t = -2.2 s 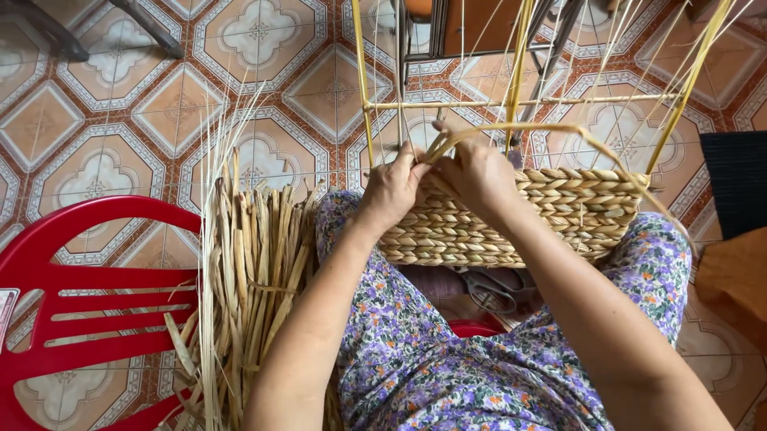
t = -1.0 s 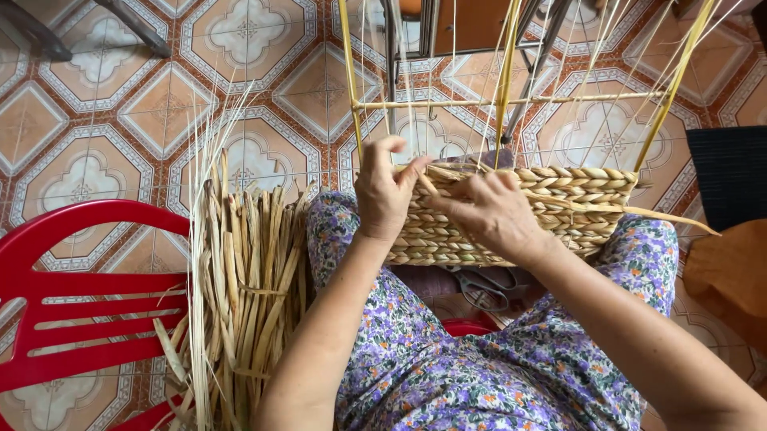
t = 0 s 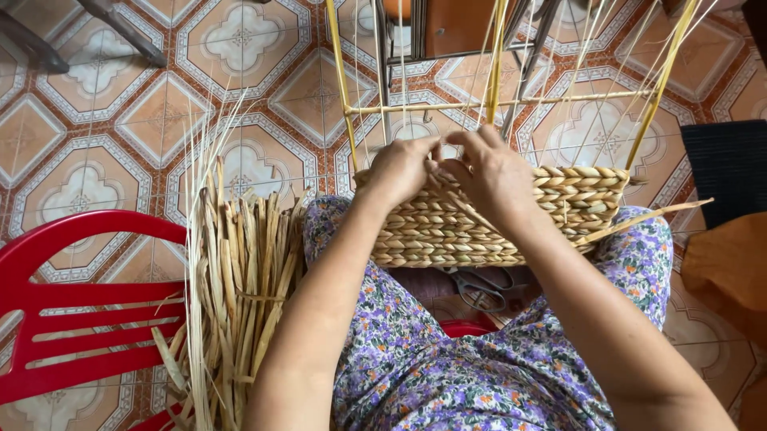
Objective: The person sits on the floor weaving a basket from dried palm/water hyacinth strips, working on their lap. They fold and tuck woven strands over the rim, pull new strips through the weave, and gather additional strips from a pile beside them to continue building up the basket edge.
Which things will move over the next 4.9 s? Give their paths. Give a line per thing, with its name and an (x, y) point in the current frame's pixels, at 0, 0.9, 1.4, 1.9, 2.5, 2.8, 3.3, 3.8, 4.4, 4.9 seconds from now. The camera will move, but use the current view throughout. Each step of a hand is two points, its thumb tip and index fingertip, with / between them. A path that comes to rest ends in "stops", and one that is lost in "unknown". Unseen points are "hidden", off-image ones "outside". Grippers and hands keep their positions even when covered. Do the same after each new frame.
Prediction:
dried strip with thin brown tip: (581, 241) (579, 221) (538, 102) (606, 179) (591, 203) (609, 220) (609, 220) (601, 229) (586, 233) (588, 229)
short dried strip: (461, 204) hidden hidden (465, 202) (468, 195) (484, 169) (466, 172) (480, 196) stops
left hand: (424, 151)/(446, 139) (452, 183)/(455, 173) (432, 167)/(433, 159) (451, 168)/(452, 167) (442, 154)/(435, 153) (465, 180)/(467, 165) (457, 165)/(463, 165) (462, 161)/(465, 163) (410, 181)/(407, 160) (261, 245)/(252, 247)
right hand: (445, 160)/(451, 147) (461, 177)/(467, 167) (448, 151)/(453, 134) (491, 165)/(487, 150) (491, 191)/(504, 177) (500, 166)/(496, 159) (474, 163)/(475, 155) (494, 173)/(508, 167) (513, 183)/(519, 172) (526, 215)/(529, 205)

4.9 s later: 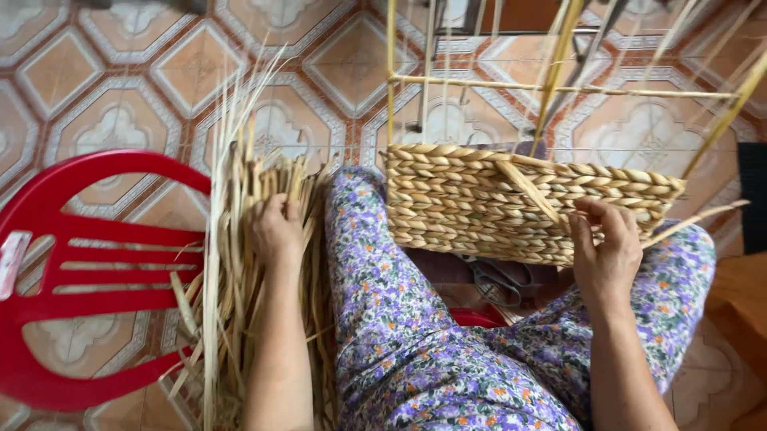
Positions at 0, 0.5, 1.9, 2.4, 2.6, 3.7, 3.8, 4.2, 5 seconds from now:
dried strip with thin brown tip: (647, 242) (662, 247) (662, 247) hidden hidden (556, 121) (532, 106) (564, 121) (638, 182)
long dried strip with pale tip: (270, 239) (389, 210) (706, 207) (704, 215) (689, 204) (682, 247) (681, 246) (690, 263) (651, 247)
left hand: (295, 204)/(286, 204) (506, 202)/(516, 185) (517, 153)/(512, 145) (536, 155)/(534, 155) (529, 148)/(518, 150) (518, 144)/(525, 140) (523, 150)/(525, 145) (521, 140)/(520, 140) (521, 143)/(517, 140)
right hand: (578, 216)/(583, 207) (535, 199)/(530, 183) (522, 160)/(533, 146) (571, 173)/(579, 172) (584, 147)/(598, 146) (586, 138)/(580, 137) (572, 146)/(565, 142) (631, 162)/(621, 164) (756, 191)/(731, 176)

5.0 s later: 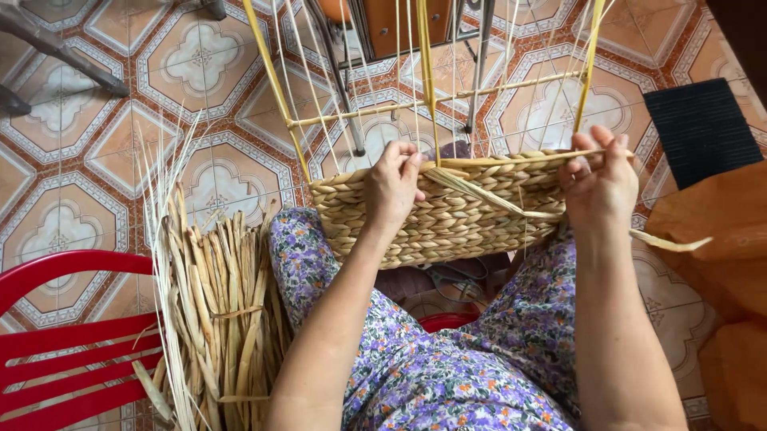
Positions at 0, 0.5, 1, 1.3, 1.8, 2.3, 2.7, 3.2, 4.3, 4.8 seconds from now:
woven basket on yellow frame: (443, 204) (444, 203) (443, 212) (439, 210) (442, 208) (442, 208) (440, 207) (436, 206) (438, 209) (421, 216)
dried strip with thin brown tip: (533, 159) (572, 163) (582, 233) (488, 219) (527, 246) (599, 195) (549, 120) (529, 203) (602, 191) (489, 185)
long dried strip with pale tip: (557, 215) (589, 208) (568, 76) (618, 52) (610, 197) (608, 178) (596, 192) (553, 168) (618, 82) (572, 60)
left hand: (419, 154)/(417, 152) (432, 172)/(454, 153) (441, 173)/(445, 166) (445, 156)/(446, 153) (460, 156)/(465, 145) (471, 162)/(471, 162) (456, 158)/(461, 151) (466, 157)/(477, 153) (479, 149)/(473, 149) (462, 149)/(463, 148)
right hand: (629, 141)/(606, 133) (463, 178)/(463, 160) (461, 155)/(458, 139) (517, 140)/(507, 145) (509, 172)/(518, 163) (496, 170)/(498, 157) (483, 130)/(480, 123) (512, 153)/(508, 137) (510, 154)/(504, 147) (529, 131)/(519, 133)

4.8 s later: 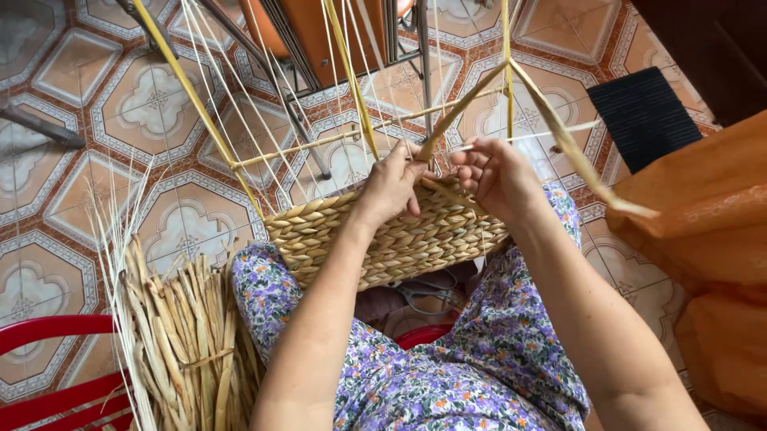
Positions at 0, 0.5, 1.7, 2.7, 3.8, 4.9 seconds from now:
dried strip with thin brown tip: (453, 193) (487, 192) (583, 160) (493, 154) (567, 193) (517, 197)
long dried strip with pale tip: (513, 66) (610, 135) (558, 187) (532, 212) (542, 94) (629, 152)
left hand: (421, 161)/(422, 159) (458, 166)/(453, 161) (455, 161)/(450, 167) (452, 166)/(465, 163) (465, 164)/(460, 162) (465, 154)/(466, 157)
right hand: (482, 137)/(472, 140) (507, 153)/(511, 139) (494, 149)/(493, 138) (492, 159)/(494, 141) (484, 158)/(483, 154) (507, 128)/(491, 135)

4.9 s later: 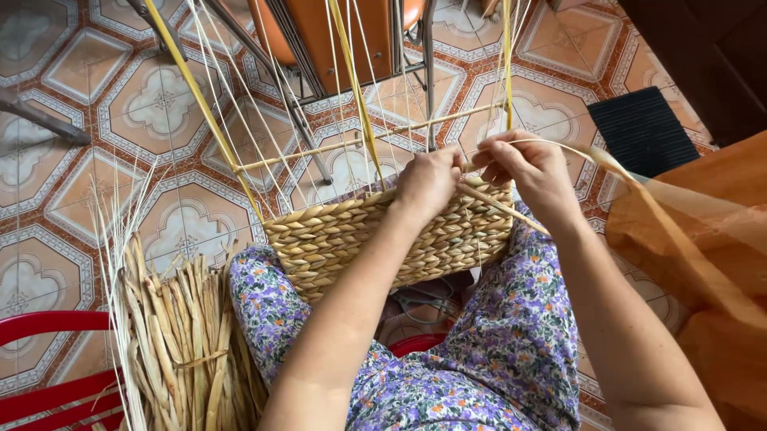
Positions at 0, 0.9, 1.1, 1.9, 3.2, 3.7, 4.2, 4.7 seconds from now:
dried strip with thin brown tip: (509, 210) (521, 220) (524, 227) (524, 227) (513, 135) (495, 188) (548, 221) (519, 173)
long dried strip with pale tip: (617, 168) (545, 192) (556, 220) (569, 239) (570, 246) (604, 101) (543, 176) (641, 245)
left hand: (459, 166)/(460, 169) (465, 167)/(470, 173) (451, 170)/(442, 159) (469, 229)/(463, 233) (477, 166)/(470, 171) (477, 168)/(475, 168) (477, 156)/(480, 163) (504, 185)/(494, 147)
right hand: (499, 143)/(484, 149) (507, 184)/(513, 187) (508, 185)/(516, 191) (506, 183)/(517, 191) (500, 166)/(498, 163) (502, 154)/(497, 153) (519, 176)/(533, 172) (527, 174)/(529, 166)

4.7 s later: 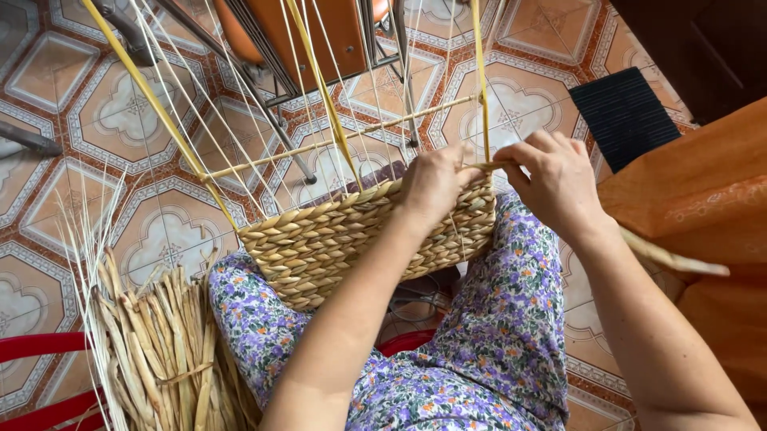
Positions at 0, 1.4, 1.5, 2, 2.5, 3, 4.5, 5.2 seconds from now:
dried strip with thin brown tip: (494, 165) (507, 193) (512, 188) (492, 180) (465, 120) (469, 114) (483, 153) (483, 158)
long dried strip with pale tip: (617, 230) (563, 111) (578, 128) (522, 153) (538, 156) (507, 172) (429, 134) (445, 117)
left hand: (482, 177)/(469, 140) (465, 163)/(472, 158) (475, 164)/(476, 154) (457, 152)/(457, 146) (486, 159)/(475, 162) (470, 152)/(468, 154) (472, 141)/(463, 139) (478, 154)/(468, 155)
right hand: (502, 166)/(504, 158) (509, 149)/(507, 123) (509, 154)/(509, 135) (505, 173)/(515, 165) (483, 146)/(472, 136) (485, 126)/(471, 119) (486, 159)/(478, 153) (479, 167)/(479, 150)

